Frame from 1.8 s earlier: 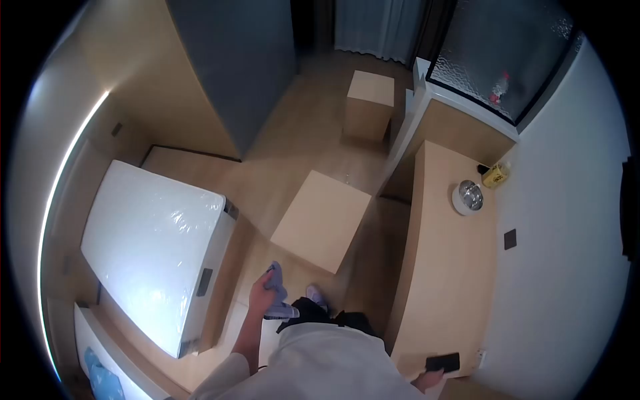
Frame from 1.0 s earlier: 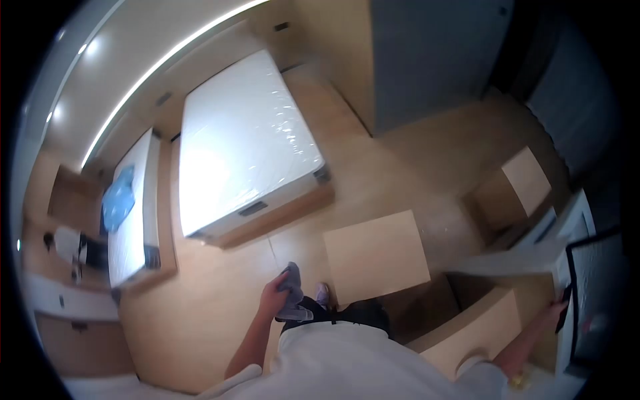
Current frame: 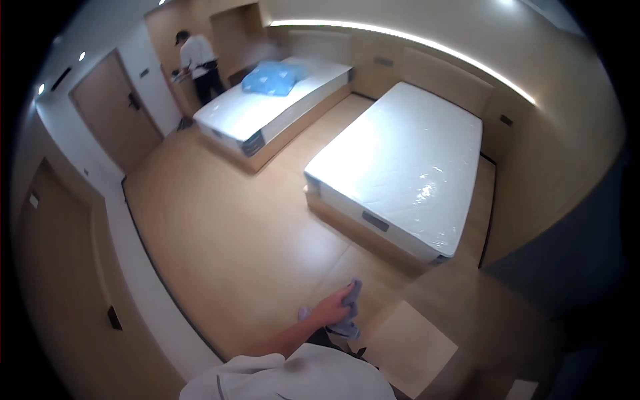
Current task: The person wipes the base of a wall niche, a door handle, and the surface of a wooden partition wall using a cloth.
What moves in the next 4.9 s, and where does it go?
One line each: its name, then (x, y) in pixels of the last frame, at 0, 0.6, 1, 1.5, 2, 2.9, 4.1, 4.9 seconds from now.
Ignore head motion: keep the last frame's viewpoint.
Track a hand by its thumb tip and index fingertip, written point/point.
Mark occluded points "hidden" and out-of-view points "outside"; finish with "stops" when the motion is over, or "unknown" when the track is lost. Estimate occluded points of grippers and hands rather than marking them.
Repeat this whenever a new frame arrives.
purple patterned cloth: (349, 308) (278, 248) (222, 229) (197, 208) (197, 195) (128, 227) (100, 235) (102, 244)
left hand: (347, 307)/(352, 283) (268, 251)/(278, 226) (211, 236)/(209, 213) (194, 216)/(188, 211) (195, 199)/(193, 198) (128, 231)/(125, 235) (107, 242)/(106, 245) (109, 257)/(110, 260)
right hand: (410, 386)/(410, 384) (291, 236)/(292, 232) (234, 219)/(235, 213) (200, 202)/(197, 199) (198, 186)/(195, 184) (135, 219)/(132, 219) (93, 226)/(92, 225) (93, 233)/(94, 236)

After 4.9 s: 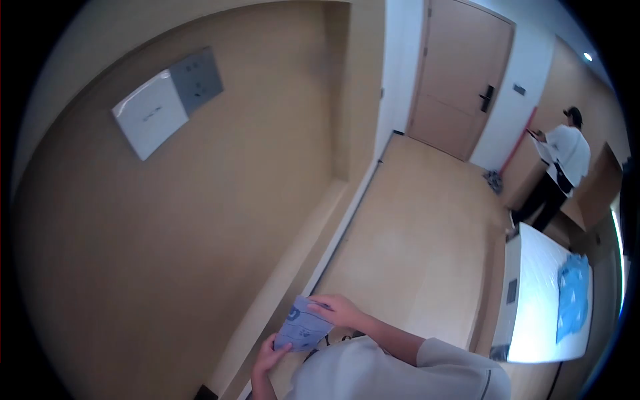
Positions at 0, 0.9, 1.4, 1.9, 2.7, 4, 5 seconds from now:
purple patterned cloth: (304, 325) (272, 301) (275, 295) (299, 279) (317, 253) (336, 161) (339, 181)
left hand: (291, 345)/(286, 337) (285, 322)/(276, 310) (283, 321)/(277, 308) (298, 307)/(291, 288) (327, 275)/(317, 254) (356, 174)/(346, 166) (341, 193)/(333, 192)
right hand: (311, 308)/(308, 301) (294, 314)/(275, 297) (300, 298)/(278, 290) (310, 277)/(316, 254) (326, 247)/(325, 232) (343, 170)/(335, 164) (353, 170)/(347, 160)

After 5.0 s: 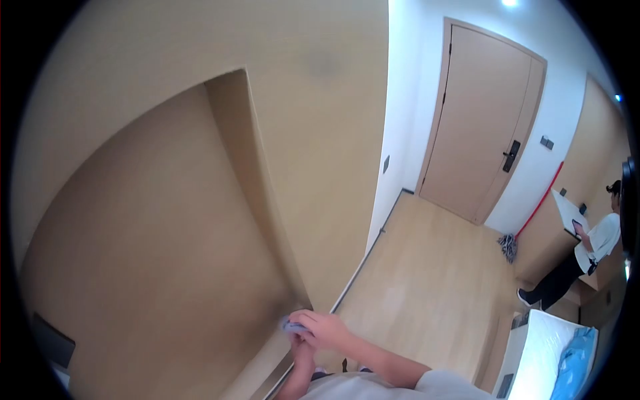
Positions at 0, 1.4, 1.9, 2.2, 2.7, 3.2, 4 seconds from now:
purple patterned cloth: (295, 326) (302, 299) (300, 308) (293, 314) (295, 307) (302, 311) (331, 328)
left hand: (303, 327)/(297, 319) (313, 311)/(290, 297) (305, 325)/(292, 307) (303, 333)/(286, 312) (309, 318)/(292, 304) (314, 325)/(301, 307) (325, 337)/(321, 312)
right hand: (302, 334)/(296, 323) (305, 303)/(319, 304) (304, 310)/(311, 316) (300, 320)/(304, 323) (306, 314)/(314, 317) (311, 315)/(318, 319) (336, 338)/(347, 338)

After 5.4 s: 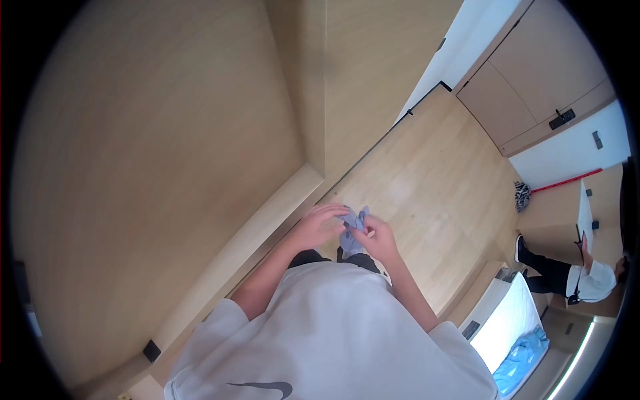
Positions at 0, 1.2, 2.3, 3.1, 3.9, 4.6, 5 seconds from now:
purple patterned cloth: (352, 223) (310, 198) (323, 194) (285, 242) (300, 265) (317, 259) (320, 206)
left hand: (344, 228)/(346, 214) (281, 196)/(276, 188) (310, 201)/(308, 178) (274, 261)/(272, 242) (291, 279)/(295, 255) (310, 242)/(313, 237) (295, 193)/(291, 184)
right hand: (354, 231)/(366, 234) (326, 209)/(330, 194) (338, 193)/(341, 184) (302, 239)/(303, 228) (303, 266)/(295, 250) (315, 257)/(307, 240) (339, 211)/(342, 196)

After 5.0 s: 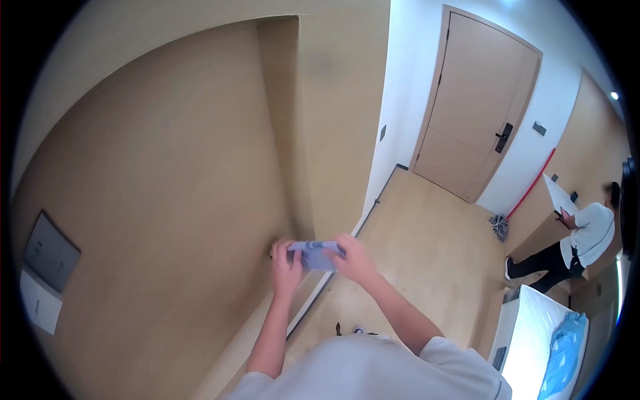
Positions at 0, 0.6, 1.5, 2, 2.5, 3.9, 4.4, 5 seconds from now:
purple patterned cloth: (315, 254) (311, 230) (303, 241) (303, 255) (289, 271) (308, 229) (390, 305) (461, 296)
left hand: (296, 251)/(292, 244) (308, 230)/(296, 224) (317, 253)/(295, 241) (307, 272)/(298, 251) (293, 294)/(285, 272) (325, 250)/(295, 222) (379, 309)/(381, 299) (446, 294)/(437, 295)
right hand: (329, 252)/(329, 242) (331, 231)/(333, 226) (310, 247)/(325, 235) (305, 262)/(312, 258) (289, 283)/(291, 288) (318, 237)/(329, 221) (383, 309)/(396, 298) (473, 293)/(480, 292)

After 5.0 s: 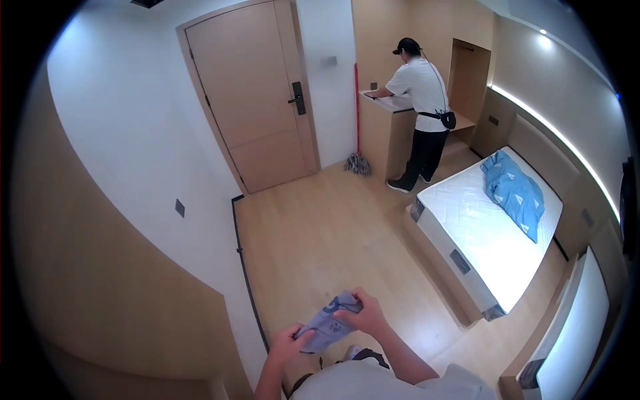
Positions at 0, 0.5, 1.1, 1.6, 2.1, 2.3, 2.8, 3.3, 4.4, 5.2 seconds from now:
purple patterned cloth: (329, 322) (320, 277) (308, 216) (309, 169) (313, 149) (318, 136) (321, 127) (304, 116) (304, 105) (298, 101)
left hand: (312, 332)/(309, 335) (325, 287)/(324, 278) (300, 234)/(304, 236) (306, 173)/(309, 174) (313, 145)/(312, 149) (319, 137)/(318, 137) (319, 130)/(322, 126) (298, 118)/(299, 118) (288, 103)/(286, 102) (289, 104)/(290, 104)
right hand: (333, 315)/(346, 301) (316, 277)/(324, 269) (307, 199)/(311, 197) (310, 160)/(313, 156) (335, 139)/(337, 140) (320, 153)/(315, 157) (327, 129)/(317, 130) (313, 118)/(306, 117) (306, 102)/(303, 103) (303, 98)/(305, 103)

